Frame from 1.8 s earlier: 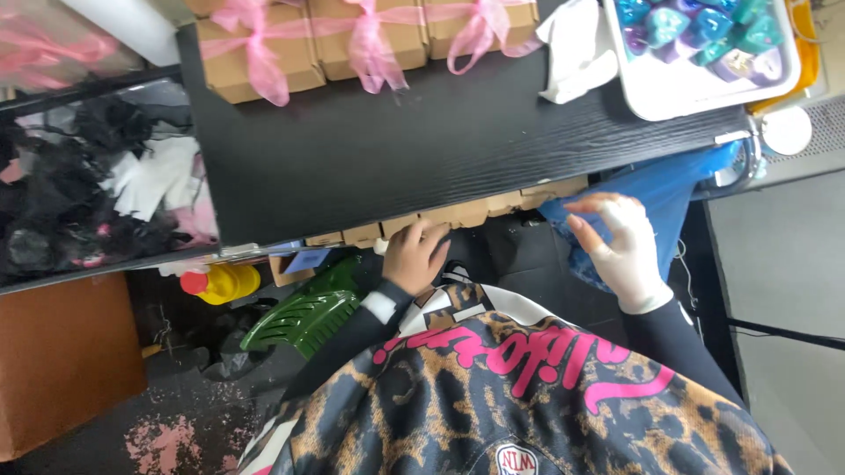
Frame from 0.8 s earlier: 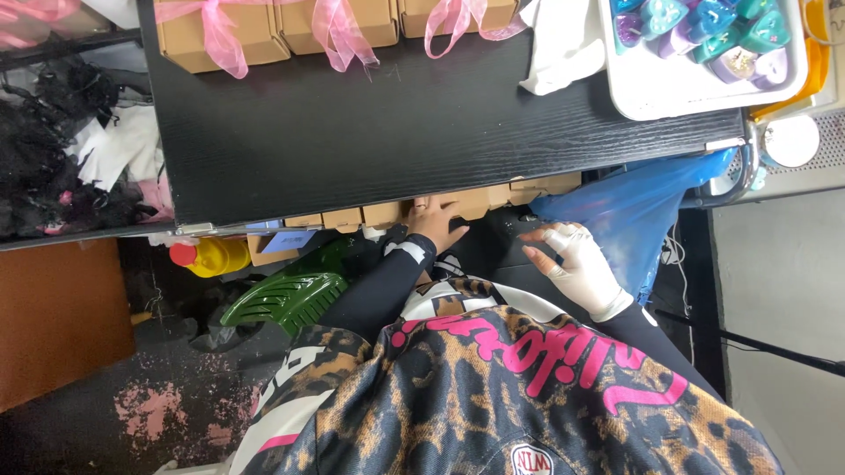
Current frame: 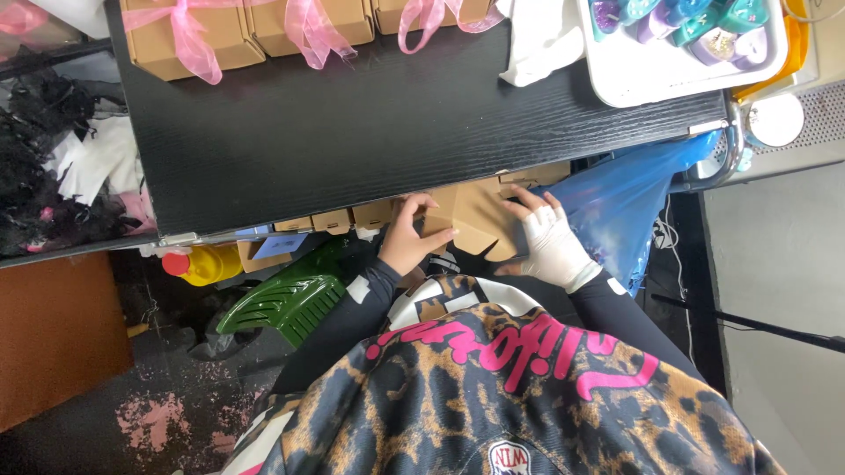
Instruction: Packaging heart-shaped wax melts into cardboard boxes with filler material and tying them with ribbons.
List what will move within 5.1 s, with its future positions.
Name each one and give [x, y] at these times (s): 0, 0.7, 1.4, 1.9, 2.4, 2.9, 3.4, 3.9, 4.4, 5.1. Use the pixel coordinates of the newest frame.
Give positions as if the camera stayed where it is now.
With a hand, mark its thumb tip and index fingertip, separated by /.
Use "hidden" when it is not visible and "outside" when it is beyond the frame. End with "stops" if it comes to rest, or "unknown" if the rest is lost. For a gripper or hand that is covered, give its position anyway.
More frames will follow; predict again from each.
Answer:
open cardboard box: [469, 218] [504, 227] [404, 87] [379, 92] stops
blue plastic bag: [621, 211] [621, 211] [630, 204] [619, 185] [599, 192] [598, 197] [602, 196] [593, 185] [578, 186] [576, 182]
bunch of shredded paper filler: hidden hidden hidden hidden hidden [505, 224] [548, 216] [523, 217] [538, 203] [527, 208]
left hand: [454, 233]/[435, 206] [457, 276]/[491, 261] [368, 120]/[344, 70] [503, 257]/[511, 253] [513, 247]/[509, 226] [488, 232]/[493, 217] [490, 230]/[488, 199] [475, 243]/[469, 230] [471, 240]/[465, 227] [469, 239]/[463, 228]
right hand: [503, 267]/[509, 201] [537, 207]/[530, 187] [597, 217]/[672, 214] [571, 225]/[580, 238] [522, 212]/[515, 210] [493, 249]/[528, 206] [558, 216]/[555, 201] [526, 215]/[518, 200] [529, 217]/[527, 205] [541, 206]/[531, 193]

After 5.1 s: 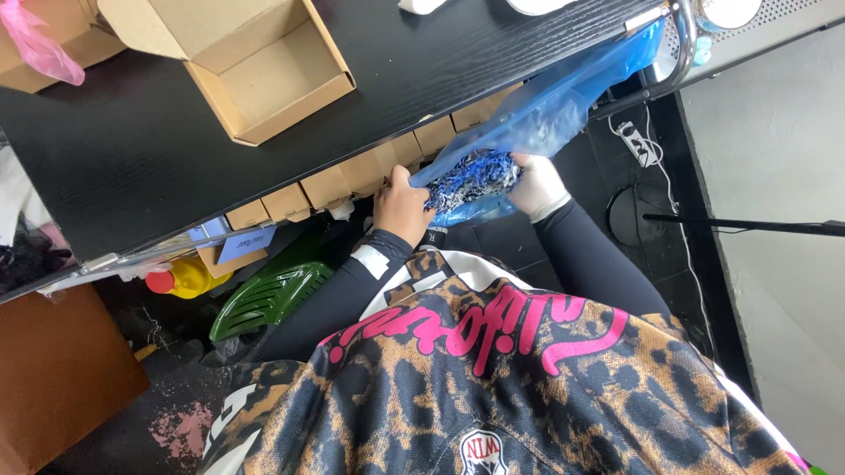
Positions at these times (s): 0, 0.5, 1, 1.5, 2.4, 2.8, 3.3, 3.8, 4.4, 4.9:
blue plastic bag: [522, 132] [522, 126] [560, 112] [553, 120] [526, 126] [536, 141] [626, 156] stops
bunch of shredded paper filler: [488, 169] [491, 162] [487, 152] [471, 192] [532, 156] [692, 165] [552, 184] [423, 230] [350, 167] [374, 133]
left hand: [432, 210]/[425, 199] [431, 213]/[428, 199] [463, 214]/[443, 165] [446, 204]/[441, 193] [443, 203]/[443, 186] [454, 203]/[454, 179] [458, 199]/[494, 188] [384, 181]/[436, 173] [343, 155]/[344, 121] [320, 106]/[367, 124]
right hand: [503, 164]/[490, 152] [506, 146]/[502, 138] [495, 147]/[469, 156] [476, 176]/[468, 163] [520, 183]/[513, 163] [640, 181]/[621, 152] [541, 193]/[529, 178] [423, 250]/[402, 214] [440, 213]/[418, 164] [368, 233]/[331, 207]

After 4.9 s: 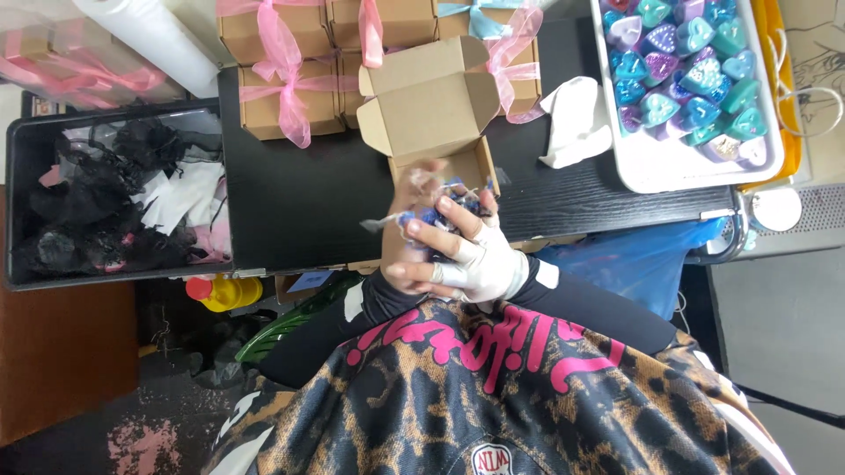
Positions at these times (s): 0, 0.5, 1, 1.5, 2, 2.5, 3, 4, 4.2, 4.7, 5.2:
open cardboard box: [436, 142] [436, 142] [436, 142] [436, 142] [436, 142] [436, 142] [443, 147] [436, 163] stops
bunch of shredded paper filler: [440, 214] [429, 235] [444, 212] [456, 209] [446, 226] [438, 182] [453, 193] [440, 198] stops
left hand: [400, 185]/[432, 204] [380, 169]/[440, 131] [410, 177]/[442, 144] [416, 184]/[453, 157] [433, 197]/[470, 177] [460, 177]/[447, 155] [478, 220]/[468, 160] [446, 258]/[429, 216] [450, 254]/[428, 213] [445, 259]/[426, 219] [440, 252]/[418, 226]
right hand: [417, 293]/[397, 268] [441, 268]/[415, 226] [453, 210]/[441, 166] [449, 218]/[439, 177] [436, 234]/[425, 192] [463, 234]/[479, 182] [477, 241]/[485, 215] [459, 264]/[460, 200] [453, 268]/[452, 200] [480, 266]/[476, 195] [469, 268]/[464, 195]

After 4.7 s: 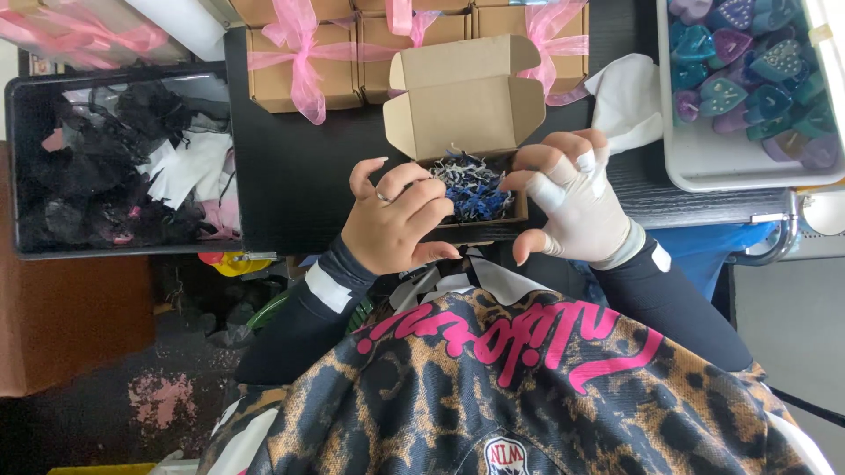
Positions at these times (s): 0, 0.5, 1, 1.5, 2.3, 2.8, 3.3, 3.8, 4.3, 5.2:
bunch of shredded paper filler: [469, 189] [466, 186] [469, 188] [465, 184] [466, 188] [469, 184] [471, 181] [471, 183] [451, 181] [476, 180]
left hand: [464, 251]/[446, 205] [459, 242]/[436, 211] [470, 230]/[453, 189] [454, 232]/[432, 209] [453, 248]/[426, 218] [476, 257]/[472, 201] [482, 246]/[469, 209] [476, 236]/[450, 214] [471, 233]/[452, 216] [481, 223]/[485, 200]
right hand: [502, 262]/[503, 183] [489, 261]/[488, 180] [488, 246]/[502, 194] [488, 250]/[491, 199] [491, 242]/[510, 214] [485, 233]/[495, 214] [485, 225]/[503, 175] [472, 219]/[491, 168] [452, 238]/[456, 179] [589, 199]/[587, 200]

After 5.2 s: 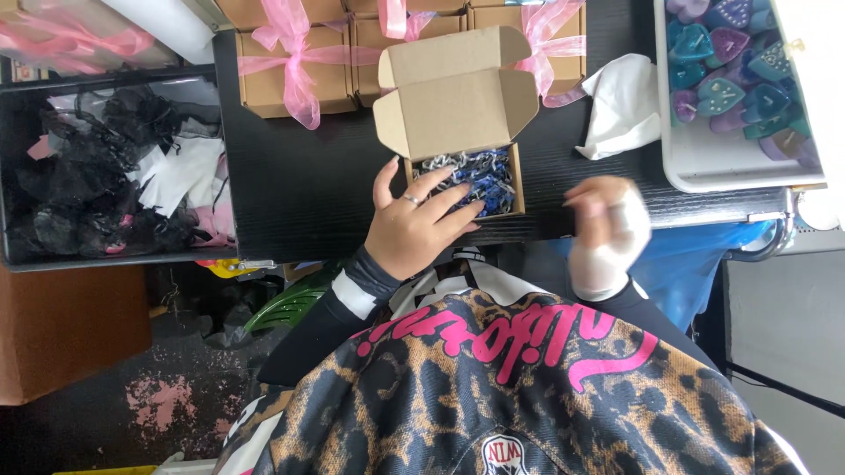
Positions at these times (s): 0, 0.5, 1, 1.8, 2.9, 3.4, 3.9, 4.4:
bunch of shredded paper filler: [469, 182] [469, 147] stops
blue heart wax melt: hidden hidden hidden [767, 116] [604, 230] [533, 235] [493, 235] [479, 236]
green heart wax melt: hidden hidden hidden hidden outside outside [831, 93] [714, 135]
white board with line drawing: [815, 86] outside outside outside stops
left hand: [474, 225]/[477, 202] [553, 269]/[575, 265] [579, 267]/[599, 243] [570, 263]/[581, 245] [571, 236]/[583, 193] [519, 209]/[548, 208] [486, 201]/[512, 223] [458, 189]/[501, 219]
right hand: [580, 199]/[578, 200] [819, 145]/[841, 115] outside [724, 140]/[794, 102] [582, 241]/[663, 181] [819, 102]/outside [802, 99]/outside [696, 159]/[777, 102]

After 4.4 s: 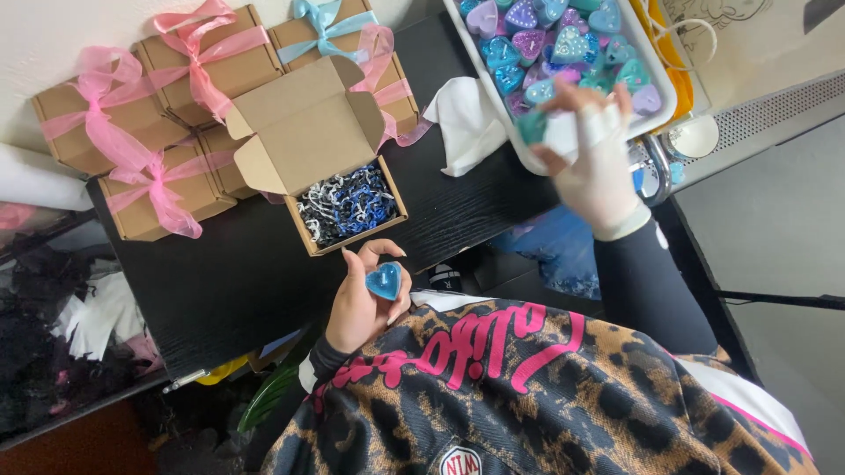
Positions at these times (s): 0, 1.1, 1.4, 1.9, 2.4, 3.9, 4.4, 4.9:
blue heart wax melt: [384, 281] [345, 297] [340, 299] [331, 300] [325, 293] [368, 292] [296, 283] [290, 268]
green heart wax melt: [532, 127] [434, 223] stops
white wiping cloth: [467, 124] [457, 167] [364, 275] [353, 278] [378, 287] [380, 258] [448, 194] [434, 201]
left hand: [348, 248]/[400, 258] [370, 311]/[344, 263] [371, 312]/[323, 257] [364, 304]/[291, 257] [346, 298]/[305, 270] [396, 310]/[365, 273] [332, 289]/[297, 262] [321, 273]/[272, 249]
right hand: [541, 146]/[564, 85] [464, 184]/[464, 173] [365, 296]/[356, 266] [348, 309]/[335, 269] [371, 267]/[362, 264] [387, 277]/[373, 285] [424, 246]/[431, 187] [426, 239]/[430, 178]

